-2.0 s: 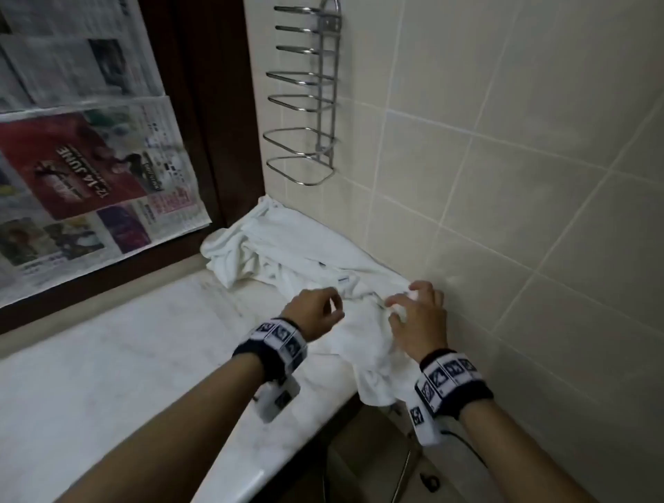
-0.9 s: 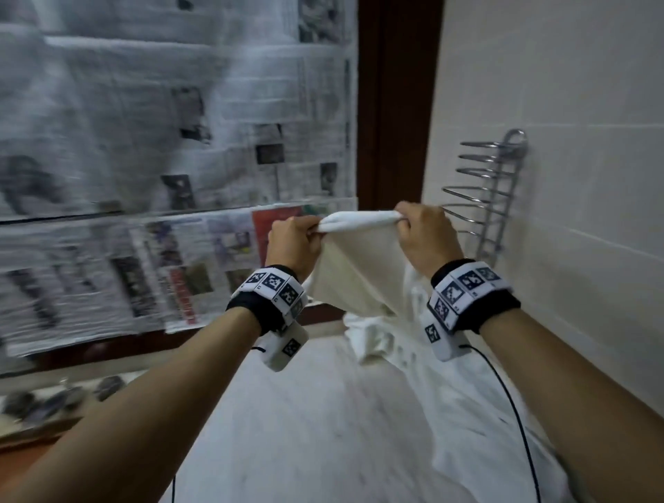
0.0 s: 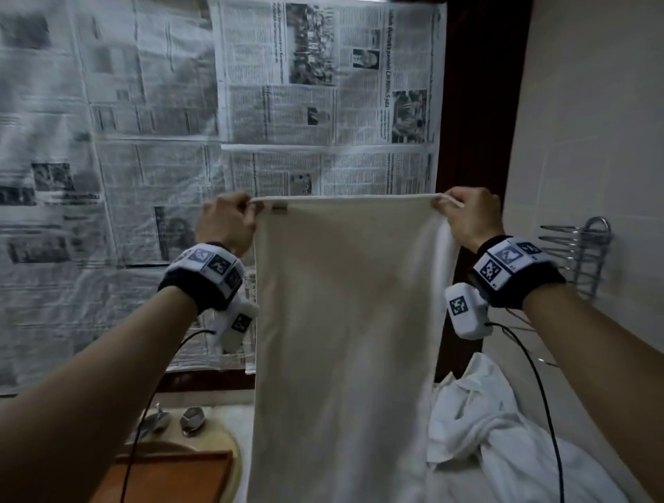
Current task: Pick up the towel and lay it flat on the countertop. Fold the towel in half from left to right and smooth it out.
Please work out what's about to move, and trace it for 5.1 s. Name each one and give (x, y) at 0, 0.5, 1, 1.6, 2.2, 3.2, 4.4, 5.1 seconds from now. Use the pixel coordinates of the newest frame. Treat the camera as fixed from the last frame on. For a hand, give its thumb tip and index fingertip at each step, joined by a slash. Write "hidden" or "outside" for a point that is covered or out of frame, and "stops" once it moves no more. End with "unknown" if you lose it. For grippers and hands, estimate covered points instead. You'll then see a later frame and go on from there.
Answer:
white hand towel: (348, 358) (330, 343) (330, 403) outside outside outside outside outside
left hand: (260, 200)/(257, 215) (228, 140)/(235, 153) (251, 253)/(245, 273) (304, 483)/(289, 462) outside/(302, 499) outside outside (304, 492)/(289, 479)
right hand: (432, 198)/(435, 208) (437, 148)/(431, 161) (403, 256)/(401, 263) (360, 500)/(376, 470) outside/(389, 501) outside outside (387, 496)/(395, 478)

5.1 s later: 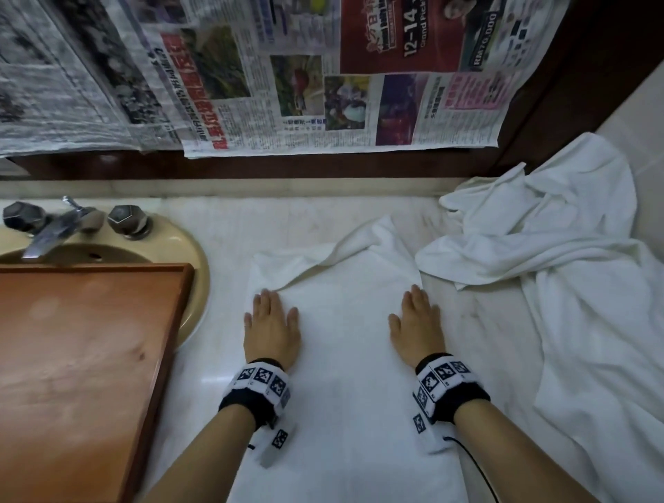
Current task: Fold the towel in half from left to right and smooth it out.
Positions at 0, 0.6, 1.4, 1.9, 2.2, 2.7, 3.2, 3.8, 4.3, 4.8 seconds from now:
white hand towel: (345, 379) (337, 347) (338, 317) (338, 311) (340, 313) (340, 338) (341, 363) (340, 379) (340, 377) (339, 374)
left hand: (290, 312)/(271, 294) (288, 256)/(288, 255) (310, 242)/(305, 223) (302, 231)/(292, 212) (321, 240)/(315, 220) (314, 294)/(309, 268) (289, 353)/(283, 321) (290, 408)/(277, 371) (282, 448)/(272, 402) (313, 352)/(303, 329)
right hand: (396, 316)/(408, 294) (355, 231)/(346, 232) (350, 243)/(352, 221) (368, 226)/(375, 206) (342, 245)/(345, 221) (355, 299)/(357, 269) (387, 345)/(398, 313) (370, 426)/(379, 382) (390, 458)/(393, 411) (351, 367)/(359, 332)

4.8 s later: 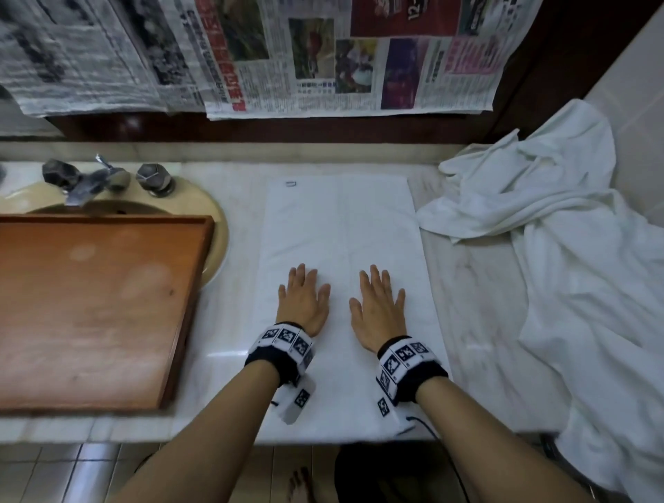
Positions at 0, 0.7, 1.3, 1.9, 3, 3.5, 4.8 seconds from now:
white hand towel: (345, 309) (343, 280) (347, 280) (331, 281) (304, 280) (305, 277) (308, 291)
left hand: (323, 289)/(314, 273) (316, 218)/(305, 204) (317, 218)/(305, 204) (391, 236)/(378, 255) (265, 236)/(267, 246) (263, 226)/(262, 238) (265, 230)/(260, 243)
right hand: (356, 302)/(363, 274) (383, 189)/(374, 180) (376, 173)/(379, 174) (347, 158)/(342, 157) (293, 173)/(286, 175) (290, 177)/(286, 177) (310, 227)/(312, 202)

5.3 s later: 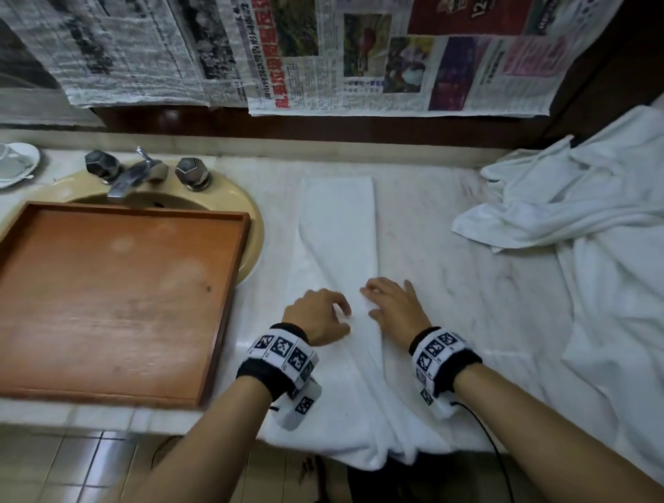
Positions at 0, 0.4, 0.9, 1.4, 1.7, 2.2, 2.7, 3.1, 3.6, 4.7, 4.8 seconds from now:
white hand towel: (342, 316) (339, 327) (336, 334) (335, 334) (333, 339) (332, 337) (329, 336) (329, 336) (327, 332) (326, 322) (327, 318)
left hand: (349, 325)/(350, 315) (335, 351)/(323, 355) (340, 393)/(314, 410) (326, 429)/(329, 437) (338, 441)/(318, 468) (277, 453)/(287, 405) (288, 427)/(277, 445) (279, 415)/(276, 427) (279, 415)/(272, 433) (283, 346)/(269, 334) (336, 321)/(313, 291)
right hand: (371, 310)/(361, 288) (364, 345)/(364, 299) (360, 377)/(362, 324) (365, 401)/(367, 328) (368, 400)/(370, 333) (376, 381)/(374, 333) (307, 365)/(288, 365) (297, 344)/(284, 347) (284, 345)/(281, 342) (324, 311)/(328, 281) (344, 316)/(354, 283)

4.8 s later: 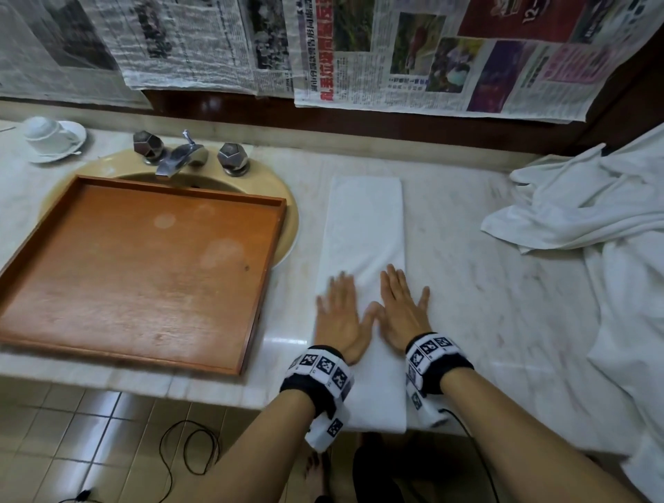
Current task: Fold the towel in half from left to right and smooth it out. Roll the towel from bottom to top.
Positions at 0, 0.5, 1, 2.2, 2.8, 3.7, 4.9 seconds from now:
white hand towel: (360, 303) (363, 302) (360, 296) (373, 261) (373, 276) (375, 289) (374, 274)
left hand: (371, 303)/(349, 275) (379, 265)/(357, 249) (352, 226)/(327, 219) (369, 218)/(367, 198) (356, 237)/(352, 215) (329, 315)/(319, 286) (355, 260)/(350, 235)
right hand: (375, 302)/(385, 271) (394, 281)/(386, 262) (388, 252)/(391, 240) (393, 217)/(409, 199) (399, 248)/(408, 224) (408, 326)/(429, 301) (395, 270)/(405, 245)

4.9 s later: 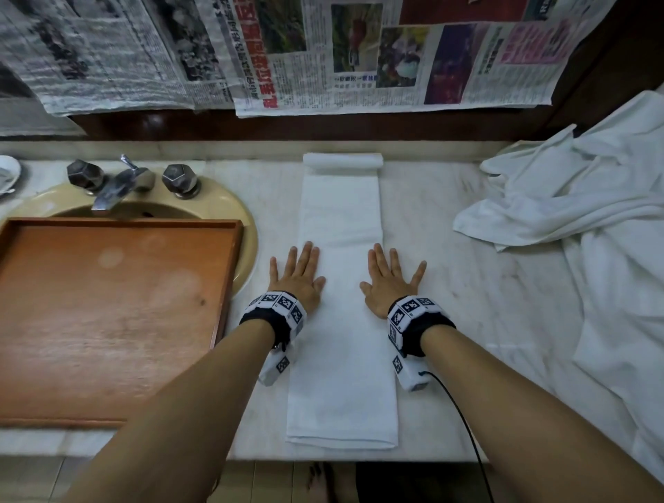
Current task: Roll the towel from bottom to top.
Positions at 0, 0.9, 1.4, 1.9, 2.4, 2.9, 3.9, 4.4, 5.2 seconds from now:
white hand towel: (342, 290) (340, 293) (340, 299) (340, 293) (340, 286) (341, 286) (338, 299) (338, 310) (338, 306)
left hand: (320, 279)/(313, 251) (289, 363)/(276, 329) (319, 400)/(310, 359) (345, 357)/(331, 323) (311, 291)/(286, 277) (322, 267)/(305, 242) (302, 401)/(302, 359) (318, 439)/(311, 414) (297, 416)/(293, 410)
right hand: (365, 284)/(373, 255) (376, 365)/(396, 330) (359, 399)/(366, 357) (353, 361)/(360, 323) (356, 318)/(371, 284) (355, 318)/(371, 284) (369, 397)/(378, 355) (345, 450)/(347, 426) (382, 420)/(378, 413)

